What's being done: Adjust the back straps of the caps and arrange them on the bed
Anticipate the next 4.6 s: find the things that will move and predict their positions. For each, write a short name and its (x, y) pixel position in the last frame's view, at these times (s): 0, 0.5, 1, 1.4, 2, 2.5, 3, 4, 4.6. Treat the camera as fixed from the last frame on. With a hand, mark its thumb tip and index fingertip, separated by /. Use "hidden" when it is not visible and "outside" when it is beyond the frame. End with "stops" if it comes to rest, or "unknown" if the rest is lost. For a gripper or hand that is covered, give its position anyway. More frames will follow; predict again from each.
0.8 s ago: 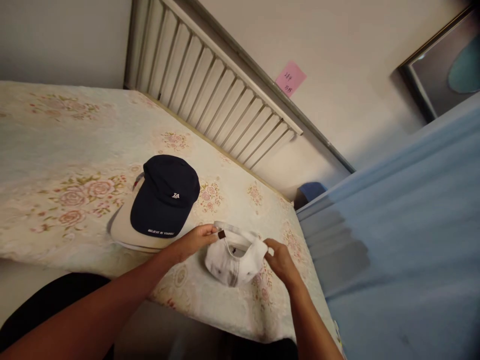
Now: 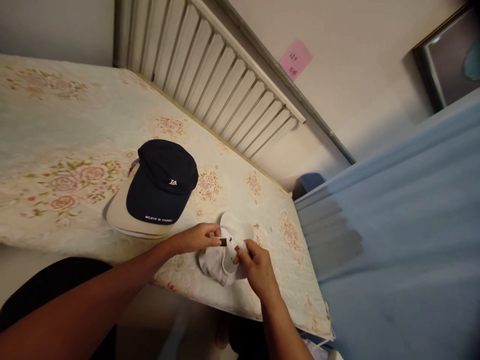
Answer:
white baseball cap: (224, 253) (221, 256) (221, 256) (222, 255) (224, 246) (221, 244) (227, 243) (221, 250) (219, 250)
left hand: (222, 243)/(218, 241) (220, 246)/(220, 242) (224, 246)/(223, 242) (222, 245)/(222, 242) (218, 230)/(221, 227) (213, 219)/(221, 220) (213, 217)/(218, 219) (215, 224)/(219, 224) (215, 223)/(219, 223)
right hand: (238, 249)/(236, 259) (224, 242)/(226, 249) (224, 242)/(227, 249) (225, 240)/(226, 248) (243, 234)/(242, 236) (244, 233)/(238, 236) (260, 232)/(255, 235) (233, 233)/(226, 238) (223, 238)/(217, 245)

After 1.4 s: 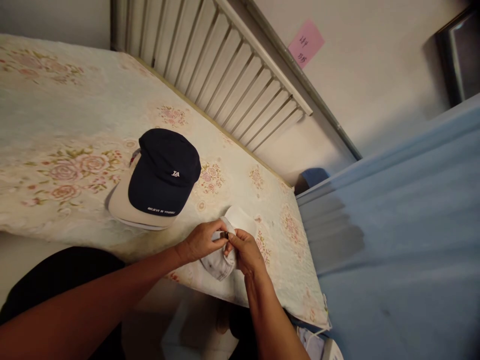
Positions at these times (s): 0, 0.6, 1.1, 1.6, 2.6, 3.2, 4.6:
white baseball cap: (225, 248) (227, 240) (225, 237) (231, 237) (224, 243) stops
left hand: (224, 238)/(225, 235) (221, 223)/(225, 220) (217, 212)/(224, 213) (216, 210)/(221, 212) (219, 217)/(223, 217) (219, 216)/(222, 217) (221, 220)/(223, 218)
right hand: (228, 234)/(229, 241) (247, 228)/(246, 230) (248, 227)/(242, 230) (265, 227)/(259, 230) (237, 227)/(230, 231) (226, 232)/(220, 238) (225, 228)/(220, 235)

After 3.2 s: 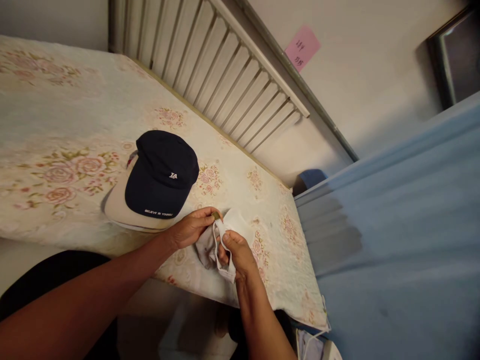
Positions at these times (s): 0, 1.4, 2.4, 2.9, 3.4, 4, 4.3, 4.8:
white baseball cap: (221, 245) (221, 247) (221, 250) (221, 249) (227, 251) (226, 253) stops
left hand: (216, 218)/(220, 219) (219, 222)/(221, 220) (217, 237)/(226, 233) (219, 234)/(219, 232) (220, 241)/(221, 238) (223, 246)/(223, 245) (222, 247)/(223, 244) (223, 241)/(224, 245)
right hand: (224, 234)/(218, 240) (223, 230)/(218, 237) (227, 246)/(225, 248) (230, 279)/(229, 252) (251, 268)/(245, 259) (236, 266)/(239, 248) (224, 255)/(222, 245) (230, 257)/(226, 251)

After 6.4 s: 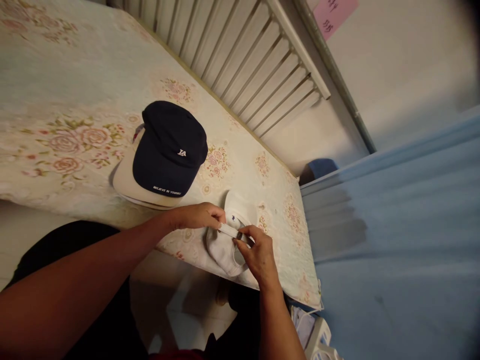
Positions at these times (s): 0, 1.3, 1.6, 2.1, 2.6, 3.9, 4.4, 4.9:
white baseball cap: (230, 236) (231, 236) (232, 236) (232, 236) (232, 237) (231, 238) (268, 212) (285, 211)
left hand: (220, 227)/(222, 229) (221, 232)/(219, 231) (220, 231)/(220, 231) (221, 231)/(220, 232) (222, 230)/(222, 230) (221, 231)/(228, 226) (218, 203)/(216, 204) (209, 212)/(209, 213)
right hand: (237, 239)/(237, 236) (236, 243)/(236, 237) (237, 244)/(236, 237) (237, 240)/(233, 235) (235, 237)/(236, 234) (225, 233)/(226, 235) (298, 197)/(298, 200) (293, 222)/(301, 216)

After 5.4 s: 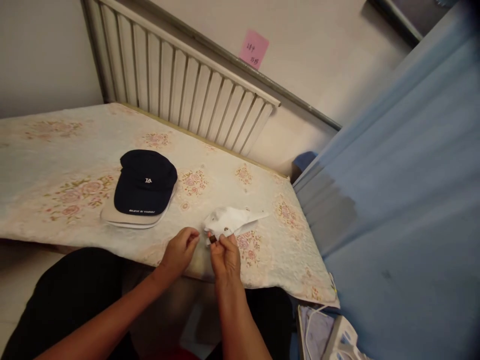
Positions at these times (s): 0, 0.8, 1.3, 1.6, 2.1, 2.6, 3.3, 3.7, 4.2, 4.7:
white baseball cap: (230, 222) (222, 227) (220, 230) (220, 232) (219, 233) stops
left hand: (198, 237)/(199, 238) (206, 247)/(205, 249) (208, 249)/(206, 254) (208, 251)/(206, 251) (207, 243)/(202, 251) (207, 250)/(201, 255) (204, 255)/(200, 258) (204, 251)/(196, 257) (203, 254)/(197, 257) (206, 251)/(198, 258)
right hand: (220, 235)/(227, 228) (219, 234)/(216, 235) (223, 232)/(220, 231) (219, 237)/(220, 232) (214, 244)/(215, 237) (211, 248)/(215, 238) (207, 252)/(211, 241) (207, 252)/(210, 240) (207, 253)/(208, 242) (211, 249)/(208, 252)

